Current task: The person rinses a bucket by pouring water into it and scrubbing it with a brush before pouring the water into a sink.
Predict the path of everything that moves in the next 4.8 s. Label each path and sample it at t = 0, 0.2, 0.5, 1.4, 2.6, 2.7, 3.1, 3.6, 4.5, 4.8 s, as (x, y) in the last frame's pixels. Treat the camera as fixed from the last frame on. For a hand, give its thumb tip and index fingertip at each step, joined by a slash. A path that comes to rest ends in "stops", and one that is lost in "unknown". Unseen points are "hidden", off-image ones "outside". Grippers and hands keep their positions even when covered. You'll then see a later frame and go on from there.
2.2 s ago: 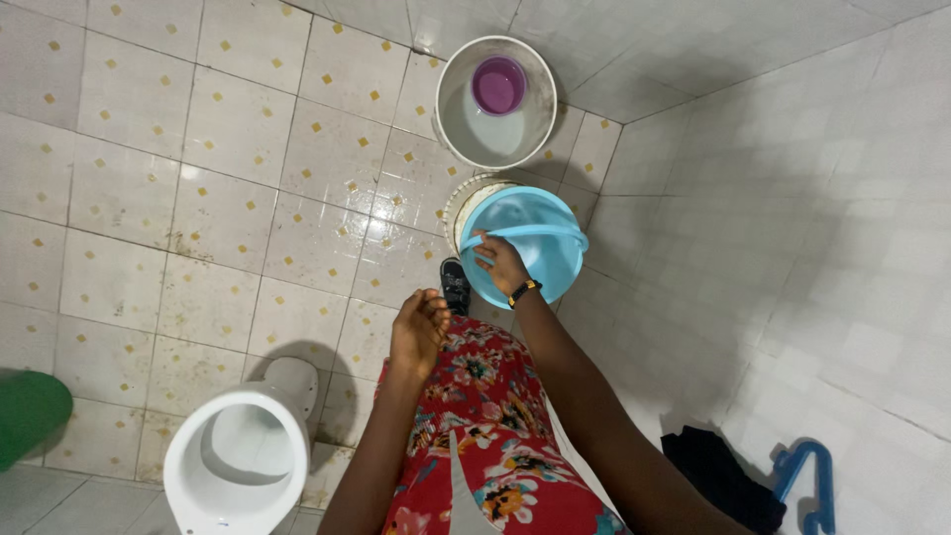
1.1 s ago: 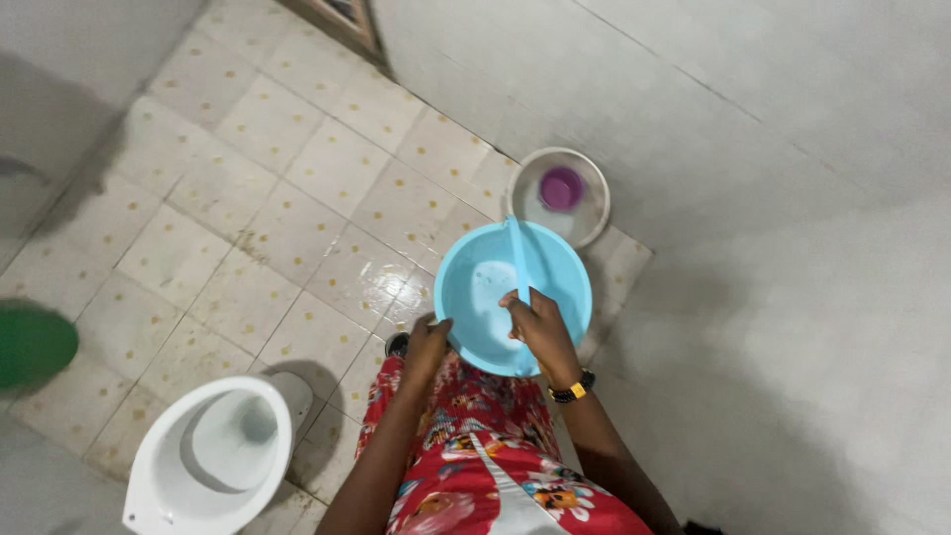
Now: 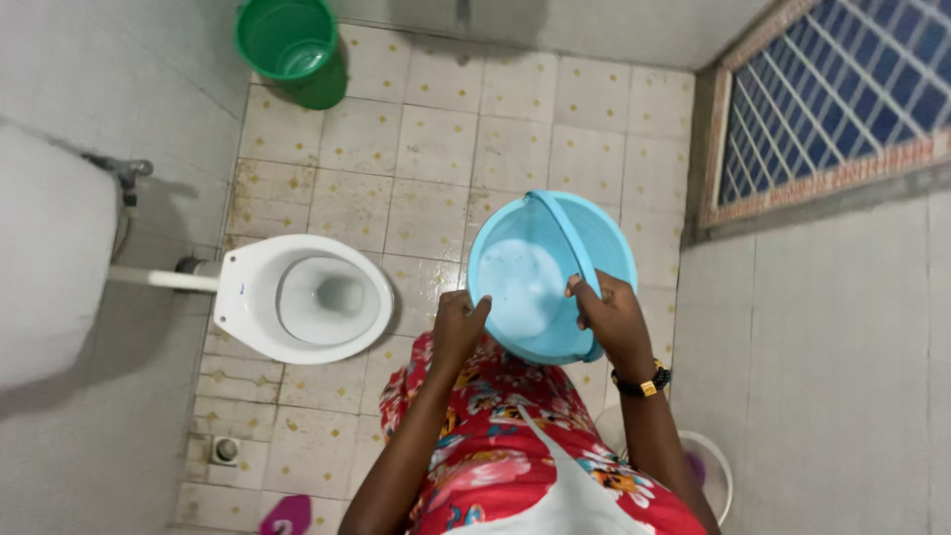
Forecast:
light blue plastic bucket: (551, 276) (536, 245) (513, 232) (492, 214) (472, 241) (462, 273) (406, 356) (287, 472) (171, 533) (170, 533)
left hand: (489, 299)/(477, 304) (487, 293)/(482, 294) (490, 307)/(486, 298) (480, 293)/(473, 288) (478, 312)/(468, 313) (473, 330)/(471, 342) (433, 402)/(430, 409) (313, 523)/(326, 493) outside/(237, 523) outside
right hand: (573, 279)/(570, 300) (558, 247)/(562, 268) (546, 246)/(559, 256) (540, 217)/(554, 230) (512, 240)/(529, 247) (497, 258)/(514, 266) (424, 354)/(445, 351) outside/(288, 521) outside (202, 530)/outside

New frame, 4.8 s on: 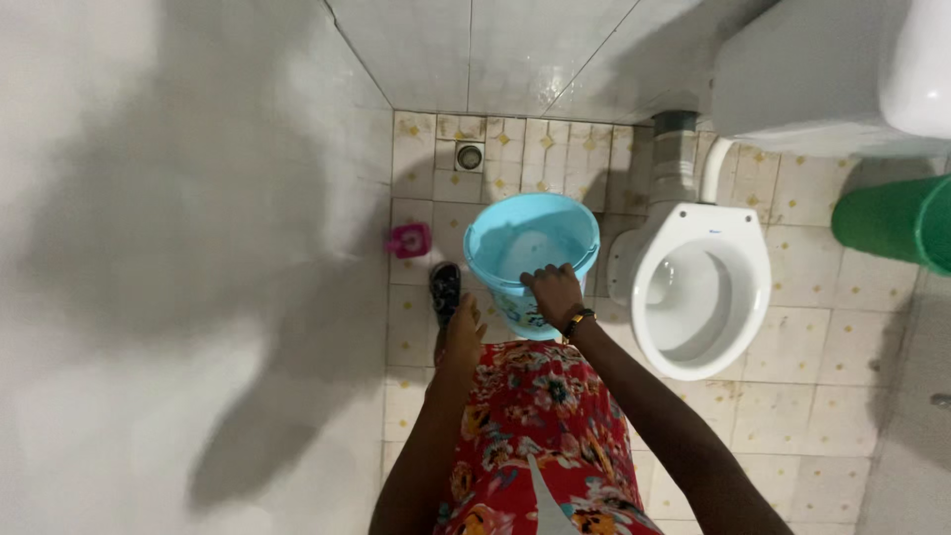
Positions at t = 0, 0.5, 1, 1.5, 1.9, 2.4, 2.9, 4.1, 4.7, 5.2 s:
light blue plastic bucket: (530, 257) (494, 217) (485, 203) (488, 199) (490, 196) (489, 195) (488, 194) (481, 171) (483, 206) (493, 209)
left hand: (468, 297)/(468, 295) (438, 242)/(453, 249) (449, 227)/(458, 232) (450, 224)/(461, 229) (455, 219)/(467, 226) (455, 216)/(467, 222) (455, 213)/(467, 220) (455, 217)/(449, 230) (451, 253)/(438, 239) (456, 249)/(451, 242)
right hand: (539, 295)/(528, 282) (498, 235)/(491, 234) (494, 217)/(483, 216) (496, 210)/(484, 207) (496, 207)/(487, 206) (493, 201)/(486, 203) (492, 200)/(485, 202) (488, 212)/(480, 208) (483, 254)/(479, 251) (491, 259)/(484, 254)

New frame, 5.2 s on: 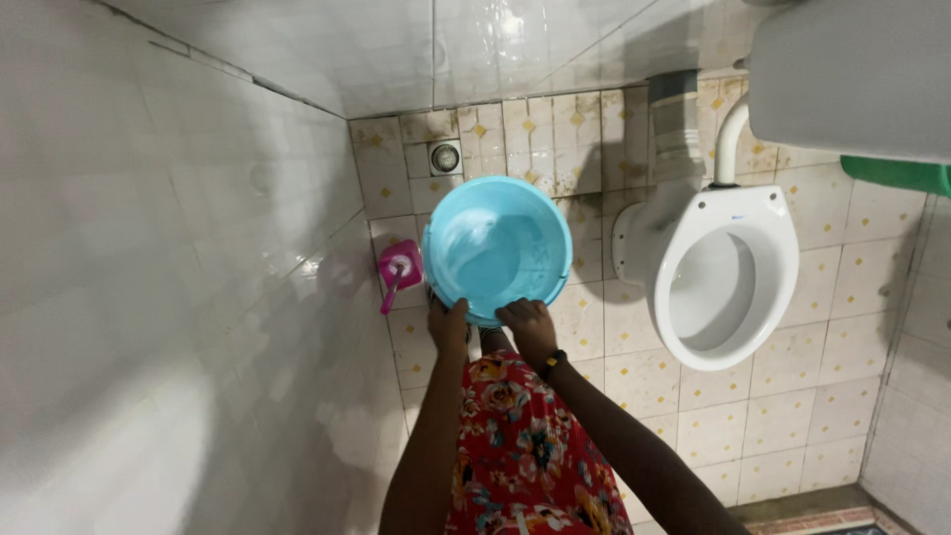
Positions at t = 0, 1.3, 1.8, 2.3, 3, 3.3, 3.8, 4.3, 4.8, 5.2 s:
light blue plastic bucket: (496, 251) (488, 233) (483, 231) (485, 237) (481, 215) (510, 235) (536, 267) (586, 325) (685, 414) (810, 489)
left hand: (463, 301)/(454, 292) (466, 277)/(469, 274) (462, 265)/(455, 264) (462, 264)/(455, 262) (456, 273)/(455, 269) (456, 286)/(460, 287) (461, 320)/(457, 311) (517, 365)/(502, 350) (626, 434)/(618, 412) (727, 487)/(701, 476)
right hand: (508, 319)/(500, 314) (505, 247)/(487, 242) (491, 221)/(478, 218) (491, 219)/(477, 217) (498, 262)/(487, 258) (516, 291)/(508, 284) (537, 337)/(528, 330) (570, 408)/(566, 408) (649, 456)/(668, 442) outside

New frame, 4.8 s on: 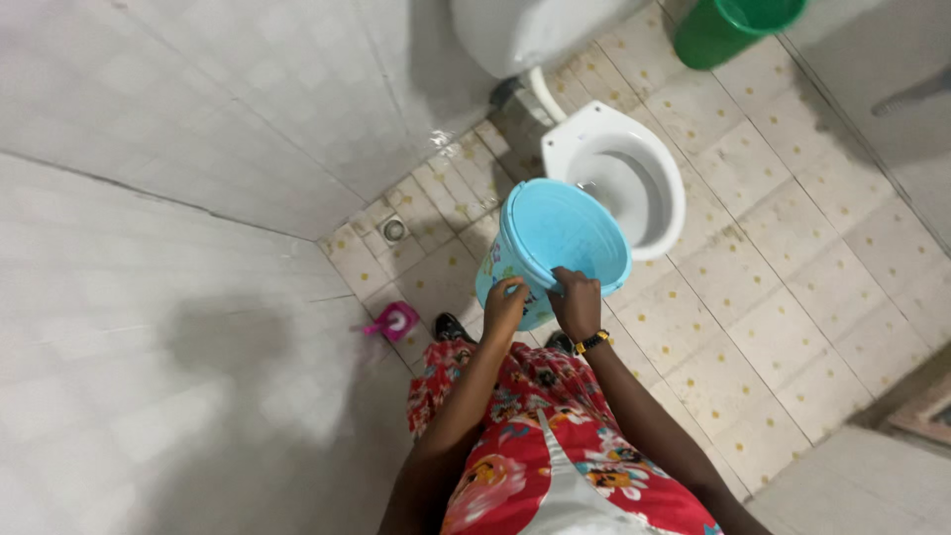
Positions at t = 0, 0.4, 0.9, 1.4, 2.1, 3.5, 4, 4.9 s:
light blue plastic bucket: (554, 250) (667, 244) (817, 248) (927, 156) outside outside outside outside
left hand: (525, 287)/(523, 283) (627, 286)/(616, 295) (732, 292)/(726, 276) (809, 199)/(807, 187) outside/(944, 193) outside outside outside
right hand: (548, 292)/(553, 274) (658, 318)/(653, 305) (763, 326)/(772, 302) (881, 223)/(882, 208) outside outside outside outside

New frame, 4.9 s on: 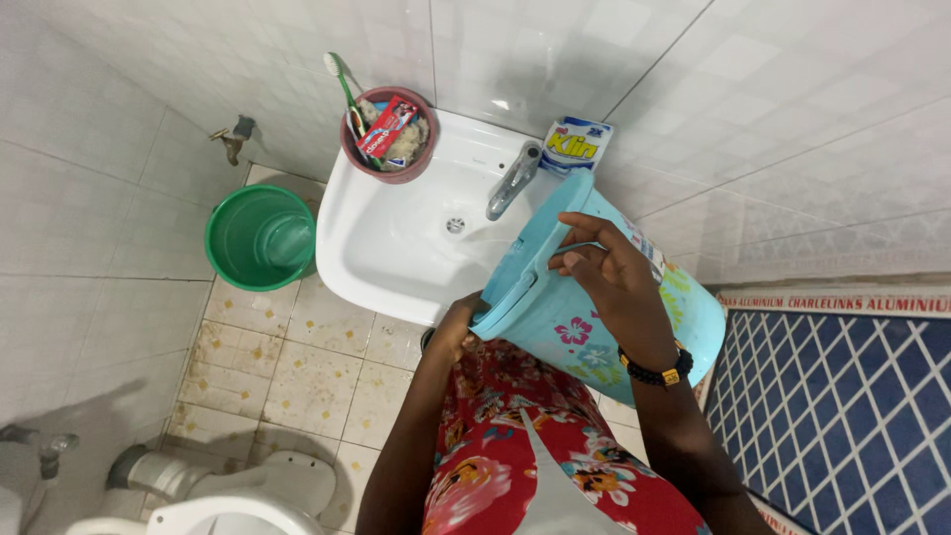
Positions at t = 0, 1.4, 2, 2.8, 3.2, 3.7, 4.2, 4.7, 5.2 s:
light blue plastic bucket: (594, 287) (587, 286) (598, 290) (587, 318) (466, 337) (394, 439) outside outside outside
left hand: (483, 303)/(496, 292) (483, 317)/(495, 328) (493, 313)/(506, 320) (476, 322)/(478, 310) (365, 352)/(373, 321) (341, 501)/(275, 468) outside outside outside
right hand: (569, 258)/(561, 220) (467, 279)/(464, 243) (478, 283)/(476, 248) (545, 295)/(545, 262) (563, 341)/(543, 313) (501, 386)/(491, 316) (461, 451)/(444, 430) outside outside

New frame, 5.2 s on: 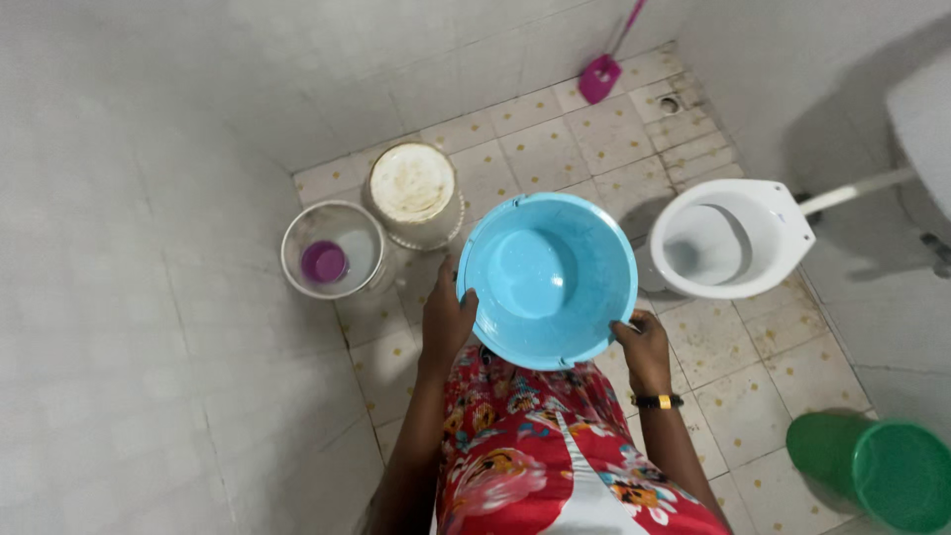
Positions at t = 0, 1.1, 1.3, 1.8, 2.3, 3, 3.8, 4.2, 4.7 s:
light blue plastic bucket: (547, 279) (407, 157) stops
small purple plastic bowl: (324, 262) (324, 262) (324, 262) (324, 262) (324, 262) (324, 262) (322, 220) (336, 253) (308, 223)
left hand: (472, 292)/(448, 256) (424, 202)/(415, 208) (415, 197)/(411, 204) (412, 202)/(411, 207) (331, 240)/(347, 242) (320, 292)/(330, 291) (331, 297)/(339, 295) (327, 303)/(336, 302) (315, 290)/(324, 291)
right hand: (614, 324)/(619, 313) (449, 176)/(457, 174) (447, 175)/(454, 172) (449, 173)/(450, 172) (444, 203)/(442, 206) (361, 266)/(363, 267) (347, 241)/(351, 227) (357, 271)/(363, 262) (354, 233)/(359, 236)

